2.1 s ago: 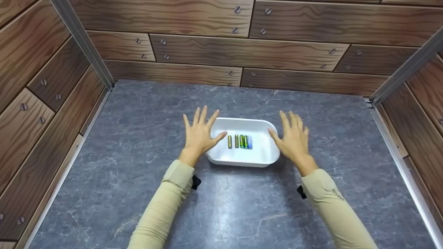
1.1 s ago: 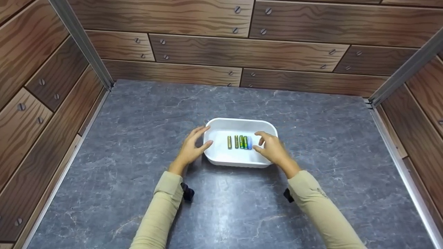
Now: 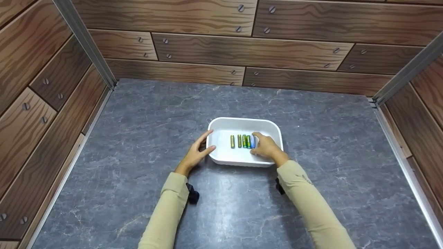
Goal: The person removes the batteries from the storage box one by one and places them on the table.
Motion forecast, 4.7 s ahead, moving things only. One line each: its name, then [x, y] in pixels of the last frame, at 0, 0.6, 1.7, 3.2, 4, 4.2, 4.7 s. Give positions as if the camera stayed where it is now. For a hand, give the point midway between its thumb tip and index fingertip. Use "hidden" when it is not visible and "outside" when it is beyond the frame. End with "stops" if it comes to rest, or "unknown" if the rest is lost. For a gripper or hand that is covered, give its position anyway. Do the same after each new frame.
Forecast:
blue battery: [253, 142] [253, 142] [253, 143] [238, 175] [232, 179] stops
right hand: [258, 145] [258, 145] [257, 147] [242, 179] [237, 182] stops

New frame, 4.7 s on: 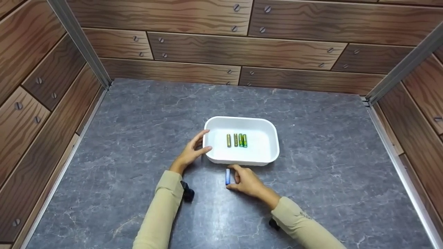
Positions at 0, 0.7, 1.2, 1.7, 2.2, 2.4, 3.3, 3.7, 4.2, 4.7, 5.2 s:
right hand: [233, 179] [234, 175] [243, 160] [250, 148] [250, 145] [251, 144] [251, 144] [250, 144] [251, 142] [252, 143] [250, 147]

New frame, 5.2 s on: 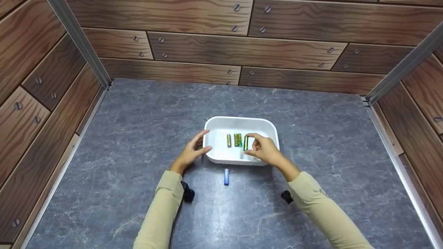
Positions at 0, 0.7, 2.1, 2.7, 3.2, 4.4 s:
green and gold battery: [246, 143] [246, 156] [241, 175] [237, 178] stops
right hand: [251, 147] [251, 160] [246, 178] [243, 180] [242, 179] [246, 175]

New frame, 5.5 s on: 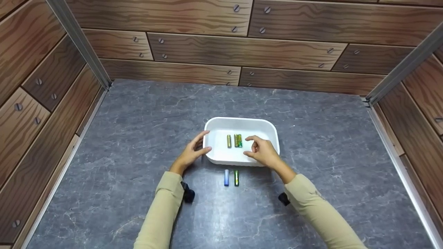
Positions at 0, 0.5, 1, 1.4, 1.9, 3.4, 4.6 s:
green and gold battery: [239, 140] [239, 140] [240, 140] [240, 140] [241, 140] [242, 142] [246, 157]
right hand: [250, 149] [246, 146] [246, 144] [245, 143] [246, 143] [247, 146] [251, 161]

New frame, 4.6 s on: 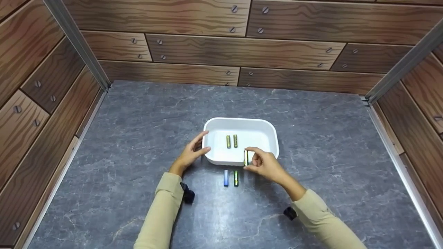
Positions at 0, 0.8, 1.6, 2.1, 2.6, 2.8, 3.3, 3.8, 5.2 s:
green and gold battery: [246, 158] [248, 170] [247, 177] stops
right hand: [250, 161] [252, 173] [251, 181] [252, 182] [252, 181] [253, 181] [252, 180] [250, 177] [242, 152]

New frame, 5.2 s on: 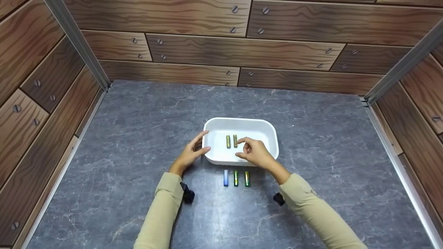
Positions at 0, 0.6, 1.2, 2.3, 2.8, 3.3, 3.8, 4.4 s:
right hand: [242, 152] [243, 146] [241, 143] [242, 143] [243, 142] [244, 141] [244, 144] [246, 148]

